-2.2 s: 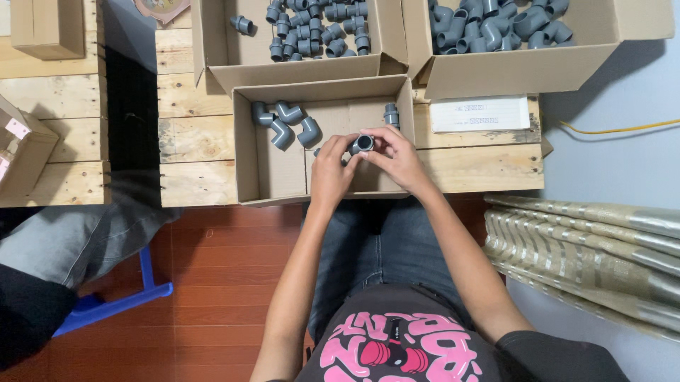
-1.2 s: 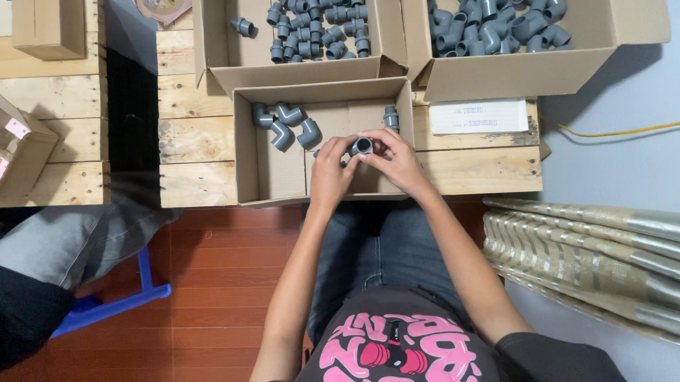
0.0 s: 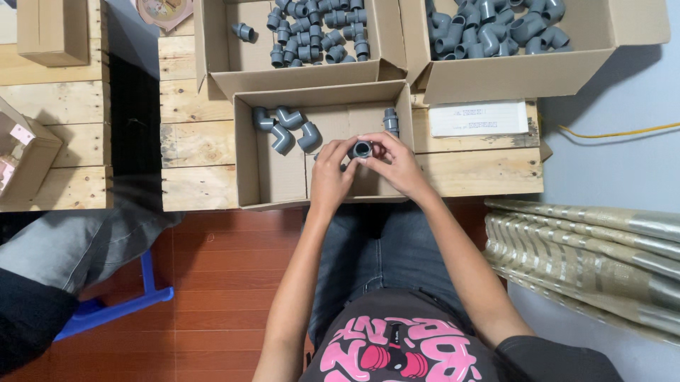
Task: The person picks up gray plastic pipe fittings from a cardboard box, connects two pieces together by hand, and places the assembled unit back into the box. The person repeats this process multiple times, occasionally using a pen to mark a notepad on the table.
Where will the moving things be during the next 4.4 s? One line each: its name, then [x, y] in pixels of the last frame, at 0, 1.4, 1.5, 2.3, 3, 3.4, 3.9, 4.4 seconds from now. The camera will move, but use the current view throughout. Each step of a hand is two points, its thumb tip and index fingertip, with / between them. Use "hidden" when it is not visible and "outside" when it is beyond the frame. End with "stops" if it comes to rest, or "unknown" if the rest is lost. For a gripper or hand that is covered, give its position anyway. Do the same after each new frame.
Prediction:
left hand: [358, 160]/[358, 139] [358, 157]/[355, 133] [359, 159]/[357, 135] [360, 154]/[350, 131] stops
right hand: [361, 162]/[360, 137] [360, 158]/[360, 134] [358, 162]/[359, 138] [368, 147]/[368, 131] [367, 146]/[367, 144] [369, 141]/[364, 152] [374, 139]/[368, 155] [373, 137]/[366, 157]

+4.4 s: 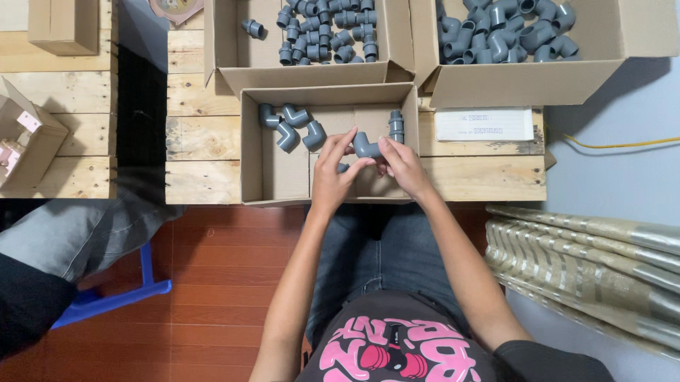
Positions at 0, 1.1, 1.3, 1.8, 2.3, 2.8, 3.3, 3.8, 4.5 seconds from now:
gray plastic elbow pipe fitting: [364, 146] [366, 148] [367, 148] [374, 153] [377, 155] [373, 153] [368, 148] [364, 152] [362, 153]
left hand: [372, 160]/[354, 126] [374, 165]/[360, 130] [374, 164]/[359, 129] [370, 161]/[364, 139] [376, 167]/[368, 148] [378, 164]/[372, 145] [367, 158]/[363, 139] stops
right hand: [379, 138]/[372, 157] [375, 146]/[379, 160] [377, 142]/[377, 159] [389, 131]/[374, 164] [385, 133]/[372, 146] [383, 137]/[370, 141] [388, 139]/[375, 135] [375, 153]/[374, 143] [376, 153]/[372, 142]

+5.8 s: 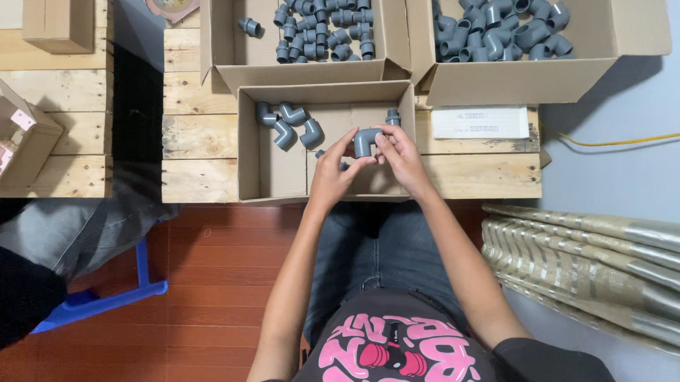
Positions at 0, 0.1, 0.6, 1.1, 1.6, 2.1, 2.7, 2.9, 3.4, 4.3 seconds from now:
gray plastic elbow pipe fitting: [365, 140] [365, 141] [366, 139] [366, 141] [369, 141] [370, 143] [364, 140] [364, 143] [365, 150] [392, 127]
left hand: [374, 160]/[357, 126] [373, 159]/[357, 128] [374, 161]/[360, 126] [369, 159]/[360, 129] [369, 158]/[364, 130] [375, 162]/[367, 139] [359, 153]/[358, 126] [361, 156]/[359, 131] [362, 155]/[361, 135] [367, 158]/[367, 140]
right hand: [380, 137]/[374, 126] [380, 137]/[373, 128] [381, 137]/[375, 123] [379, 138]/[376, 127] [377, 142]/[377, 129] [382, 136]/[377, 130] [377, 144]/[375, 131] [380, 138]/[370, 134] [381, 141]/[371, 135] [401, 130]/[404, 117]

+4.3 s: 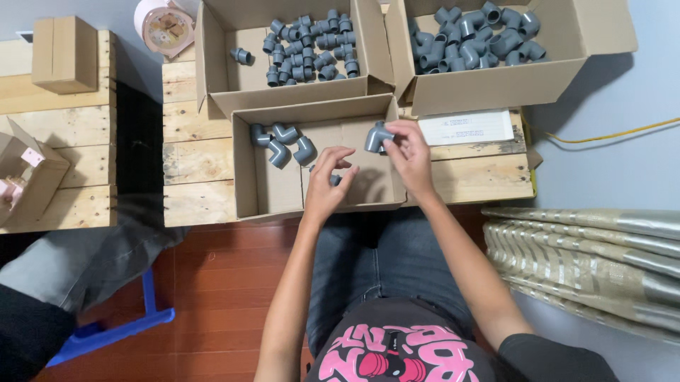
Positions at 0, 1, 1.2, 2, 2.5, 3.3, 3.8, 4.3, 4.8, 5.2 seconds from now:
green pen: hidden hidden hidden hidden hidden hidden [464, 137] [522, 131] [508, 135] [507, 132]
left hand: [356, 167]/[355, 150] [359, 170]/[361, 161] [361, 170]/[364, 161] [360, 171]/[361, 162] [358, 171]/[361, 160] [430, 126]/[469, 79] [425, 125]/[463, 83] [471, 190]/[476, 157] [481, 181]/[473, 151] [481, 179]/[474, 151]
right hand: [386, 139]/[388, 127] [445, 144]/[462, 125] [411, 158]/[416, 134] [443, 120]/[462, 109] [442, 123]/[460, 115] [453, 121]/[461, 121] [477, 144]/[478, 140] [500, 129]/[504, 130] [484, 126]/[488, 124] [485, 119]/[488, 121]

